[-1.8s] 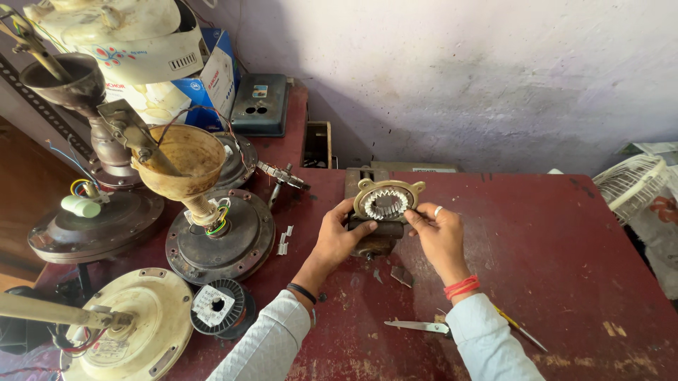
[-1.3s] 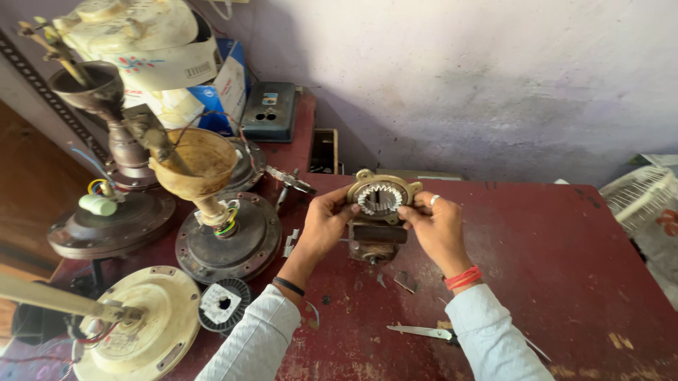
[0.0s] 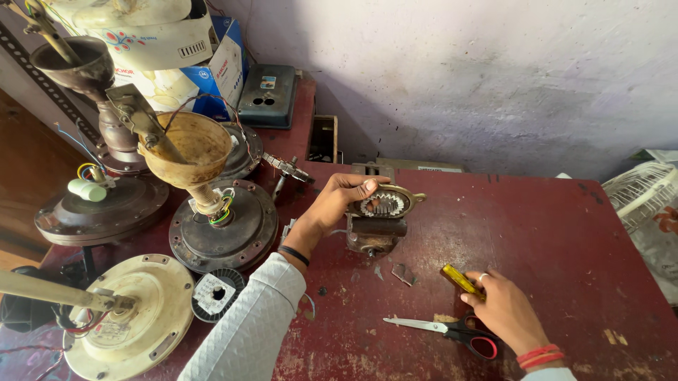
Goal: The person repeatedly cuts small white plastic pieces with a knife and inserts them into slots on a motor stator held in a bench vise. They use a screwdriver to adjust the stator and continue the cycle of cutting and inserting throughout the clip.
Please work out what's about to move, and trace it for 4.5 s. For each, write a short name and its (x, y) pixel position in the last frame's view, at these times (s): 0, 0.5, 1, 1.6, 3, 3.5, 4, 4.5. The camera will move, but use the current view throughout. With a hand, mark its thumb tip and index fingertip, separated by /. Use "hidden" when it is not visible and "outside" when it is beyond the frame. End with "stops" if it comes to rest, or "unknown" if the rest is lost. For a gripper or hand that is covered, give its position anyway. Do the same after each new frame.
yellow-handled screwdriver: (466, 285) (424, 246) (303, 280) (297, 271) (321, 234) (374, 230) (384, 232) (405, 230)
left hand: (376, 182)/(388, 182) (377, 182)/(389, 182) (375, 189)/(385, 183) (376, 191)/(385, 183) (373, 192)/(385, 186) (382, 192)/(393, 186) (374, 207)/(387, 180) (377, 235)/(375, 203)
right hand: (464, 294)/(469, 273) (415, 252)/(421, 229) (313, 287)/(297, 266) (307, 280)/(289, 257) (320, 239)/(326, 221) (362, 229)/(374, 225) (368, 231)/(404, 229) (403, 221)/(426, 226)

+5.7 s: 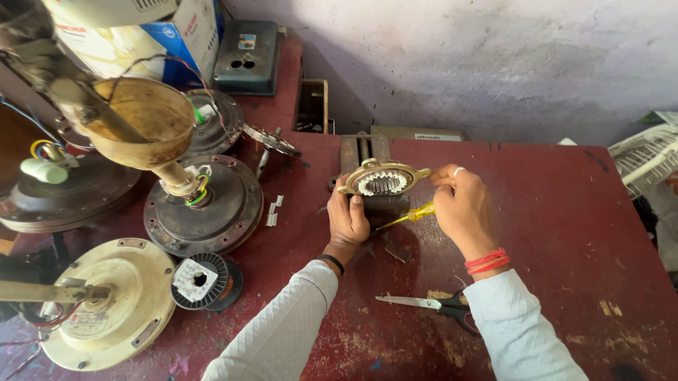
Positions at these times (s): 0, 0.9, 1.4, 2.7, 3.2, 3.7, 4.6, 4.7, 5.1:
yellow-handled screwdriver: (409, 217) (410, 222) (412, 223) (496, 270) (481, 290) stops
scissors with red and black handles: (442, 305) (442, 305) (442, 305) (442, 305) (442, 305) (440, 334) (404, 304) (399, 286) (379, 266)
small white plastic piece: (272, 220) (272, 220) (272, 220) hidden hidden (297, 244) (320, 266) stops
narrow white plastic strip: (272, 208) (272, 208) (272, 208) (270, 210) hidden hidden (290, 232) (290, 232) hidden
left hand: (358, 193)/(357, 172) (362, 193)/(362, 173) (362, 192)/(362, 173) (285, 241)/(280, 217) (286, 249)/(290, 231) (291, 251)/(293, 239) (318, 263)/(311, 257) (319, 262)/(309, 256) (321, 264)/(300, 249)
right hand: (448, 186)/(435, 178) (444, 203)/(443, 179) (434, 195)/(438, 179) (523, 270)/(535, 281) (405, 301)/(407, 281) (390, 309)/(389, 303) (354, 275)/(353, 266) (350, 274)/(345, 268) (348, 270)/(337, 262)

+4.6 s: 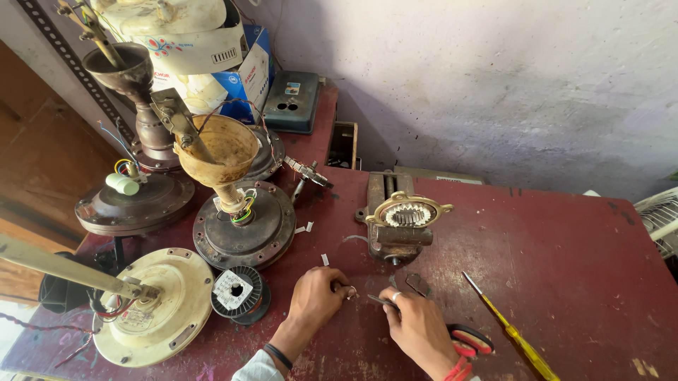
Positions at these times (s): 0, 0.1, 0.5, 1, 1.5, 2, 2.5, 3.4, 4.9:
scissors with red and black handles: (445, 329) (439, 315) (422, 293) (426, 295) (425, 295) (421, 293) (437, 317) (450, 328) (429, 276)
small white plastic piece: (351, 294) (350, 293) (351, 293) (353, 295) (352, 297) (351, 298) (357, 291) (363, 295) (366, 283)
left hand: (349, 290)/(343, 284) (350, 289)/(340, 283) (352, 292)/(332, 275) (354, 286)/(334, 270) (354, 287)/(342, 270) (353, 277)/(345, 269) (349, 281)/(353, 277) (363, 280)/(363, 275) (364, 283)/(365, 257)
right hand: (385, 305)/(384, 296) (380, 304)/(376, 297) (379, 299)/(367, 291) (386, 308)/(365, 289) (387, 310)/(366, 296) (381, 306)/(363, 294) (390, 320)/(376, 303) (393, 315)/(386, 303) (394, 293)/(372, 287)

